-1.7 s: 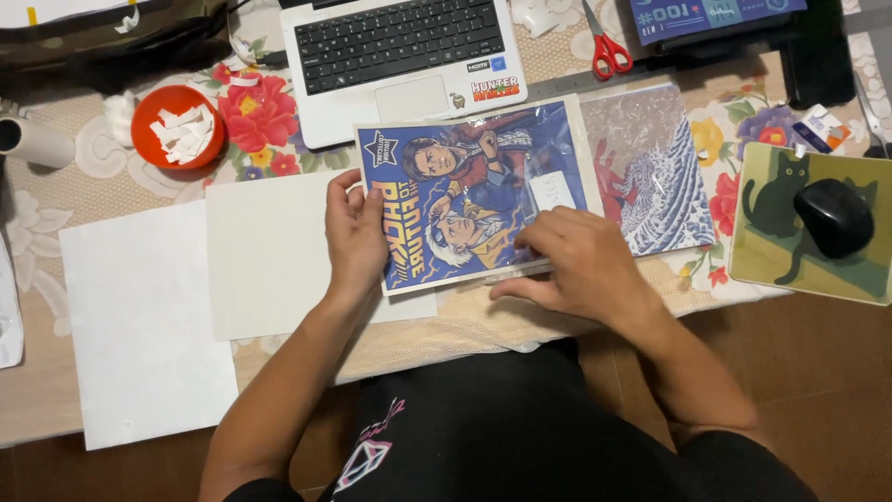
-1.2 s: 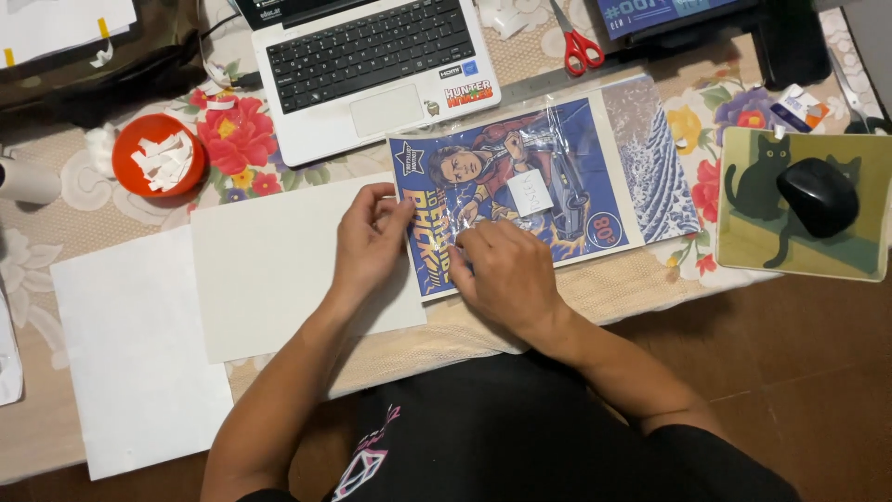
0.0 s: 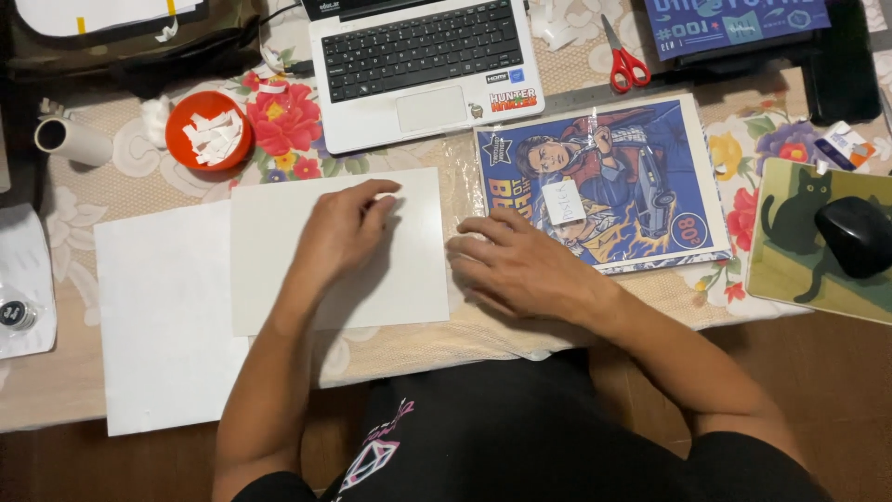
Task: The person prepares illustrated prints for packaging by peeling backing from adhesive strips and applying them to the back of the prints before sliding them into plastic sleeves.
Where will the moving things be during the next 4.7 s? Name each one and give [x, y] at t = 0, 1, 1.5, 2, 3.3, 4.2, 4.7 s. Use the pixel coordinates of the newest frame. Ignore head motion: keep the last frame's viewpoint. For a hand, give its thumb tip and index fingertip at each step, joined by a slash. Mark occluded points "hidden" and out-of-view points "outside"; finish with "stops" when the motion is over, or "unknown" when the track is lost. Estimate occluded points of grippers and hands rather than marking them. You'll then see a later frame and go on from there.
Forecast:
glossy cream backing board: [339, 251] [335, 253] [345, 254] [348, 254] [367, 227] [384, 242] [386, 244]
left hand: [386, 201]/[393, 185] [289, 251]/[224, 231] [285, 235]/[234, 228] [263, 258]/[238, 232] [270, 230]/[267, 205] [300, 257]/[289, 234] [303, 266]/[293, 245]
right hand: [462, 286]/[459, 264] [491, 313]/[489, 260] [486, 314]/[482, 268] [485, 319]/[491, 267] [481, 329]/[502, 285] [473, 320]/[507, 299] [481, 332]/[512, 303]

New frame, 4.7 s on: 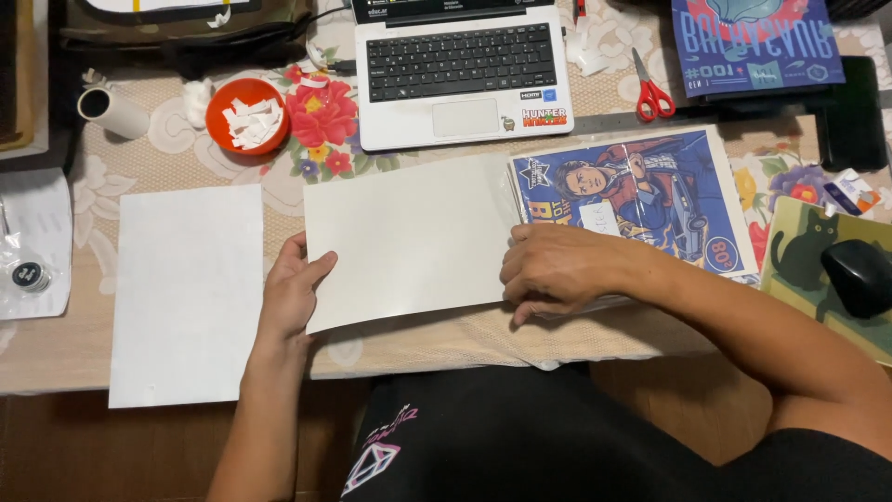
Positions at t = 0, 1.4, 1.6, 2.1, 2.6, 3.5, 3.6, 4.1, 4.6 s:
Back to the Future print in clear plastic sleeve: [627, 212] [633, 214] [636, 216] [625, 214] [612, 217] [607, 220] stops
glossy cream backing board: [417, 240] [432, 247] [452, 247] [482, 217] [503, 184] hidden hidden hidden hidden
left hand: [330, 254]/[322, 234] [356, 280]/[332, 229] [377, 278]/[353, 225] [459, 235]/[455, 212] [491, 236]/[506, 236] [485, 237]/[504, 241] [486, 238]/[503, 242] [506, 247]/[502, 232] [508, 251]/[495, 215]
right hand: [508, 332]/[538, 308] [508, 324]/[530, 311] [506, 321]/[530, 310] [494, 319]/[516, 304] [483, 317]/[502, 298] [467, 314]/[483, 302] [467, 321]/[482, 310] [512, 336]/[513, 325] [682, 242]/[740, 214]

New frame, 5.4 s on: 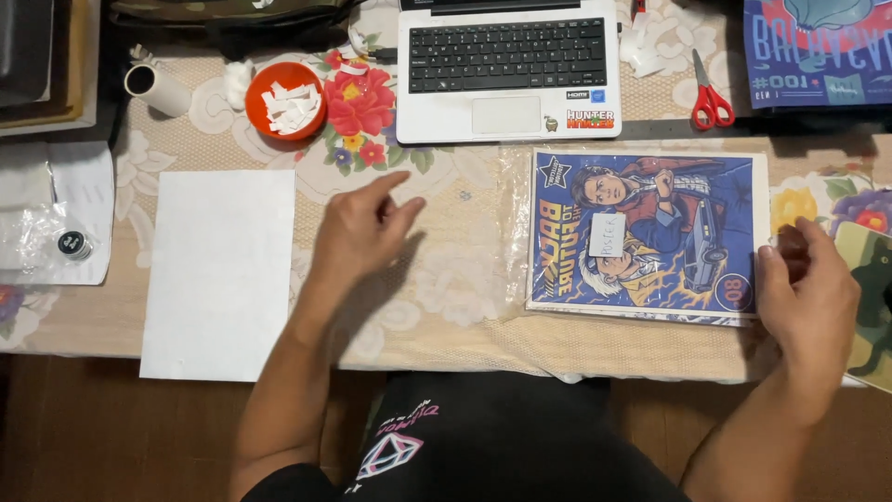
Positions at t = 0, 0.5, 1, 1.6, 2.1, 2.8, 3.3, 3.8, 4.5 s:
left hand: [418, 206]/[410, 174] [439, 231]/[427, 208] [579, 333]/[602, 261] [566, 339]/[588, 266] [561, 338]/[585, 268] [559, 334]/[584, 269] [535, 306]/[540, 243] [335, 210]/[315, 177] [290, 101]/[287, 101]
right hand: [771, 252]/[799, 221] [793, 231]/[784, 216] [779, 231]/[781, 214] outside outside outside [828, 192]/[855, 174] [756, 202]/[746, 186] [705, 253]/[715, 241]

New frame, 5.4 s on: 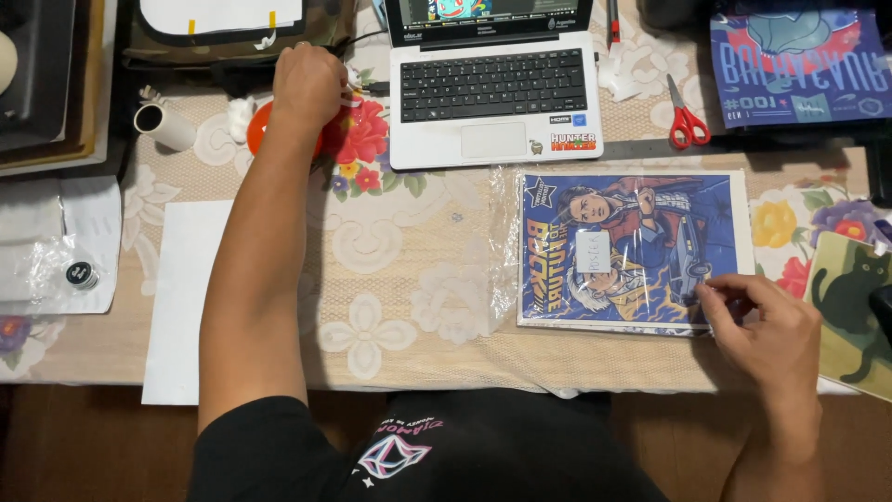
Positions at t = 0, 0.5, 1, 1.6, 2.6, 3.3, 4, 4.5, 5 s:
white sheet with taped edges: [188, 301] [188, 301] [188, 301] [188, 301] [207, 309] [193, 308] [361, 240] [481, 151] [425, 169]
left hand: [336, 91]/[340, 90] [320, 87]/[330, 84] [310, 92]/[330, 68] [267, 70]/[255, 69] [195, 287]/[141, 296] [155, 288]/[139, 282] [307, 184]/[309, 154] [483, 445]/[500, 347] [449, 256]/[441, 227]
right hand: [702, 291]/[713, 285] [691, 292]/[701, 285] [687, 293]/[699, 286] [691, 295]/[702, 289] [661, 287]/[672, 284] [634, 299]/[642, 295] [480, 257]/[486, 271] [523, 224]/[555, 276] [500, 279]/[531, 299]

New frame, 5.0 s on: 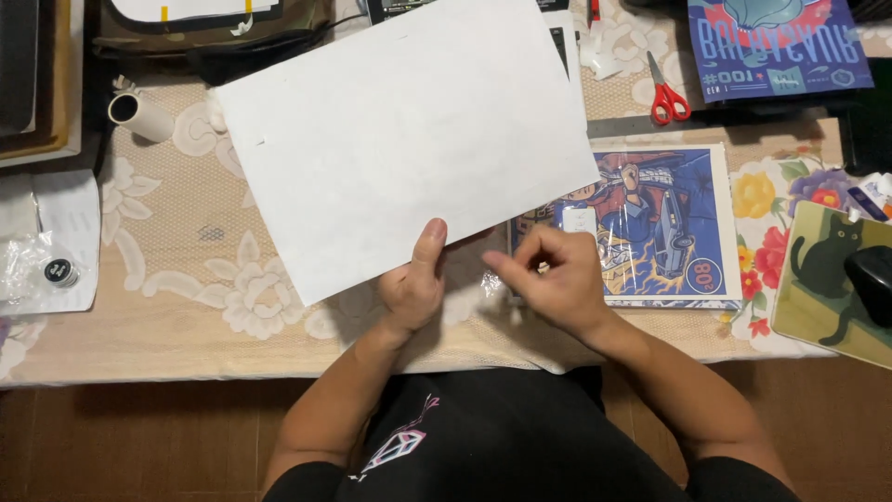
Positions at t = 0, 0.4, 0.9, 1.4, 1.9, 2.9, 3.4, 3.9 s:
white sheet with taped edges: [408, 139] [399, 158] [406, 156] [401, 159] [420, 155] [445, 163] [511, 178] [489, 173]
small strip of tape: hidden hidden [489, 238] [485, 235] [473, 242] [476, 259] hidden hidden
left hand: [436, 234]/[428, 206] [463, 249]/[457, 221] [472, 256]/[463, 227] [474, 262]/[465, 236] [458, 250]/[463, 245] [453, 239]/[443, 220] [452, 243]/[456, 264] [443, 250]/[443, 278]
right hand: [488, 251]/[519, 269] [490, 239]/[500, 243] [497, 240]/[499, 232] [495, 229]/[493, 228] [477, 244]/[489, 255] [480, 291]/[503, 306] [506, 307]/[513, 319] [505, 301]/[517, 311]

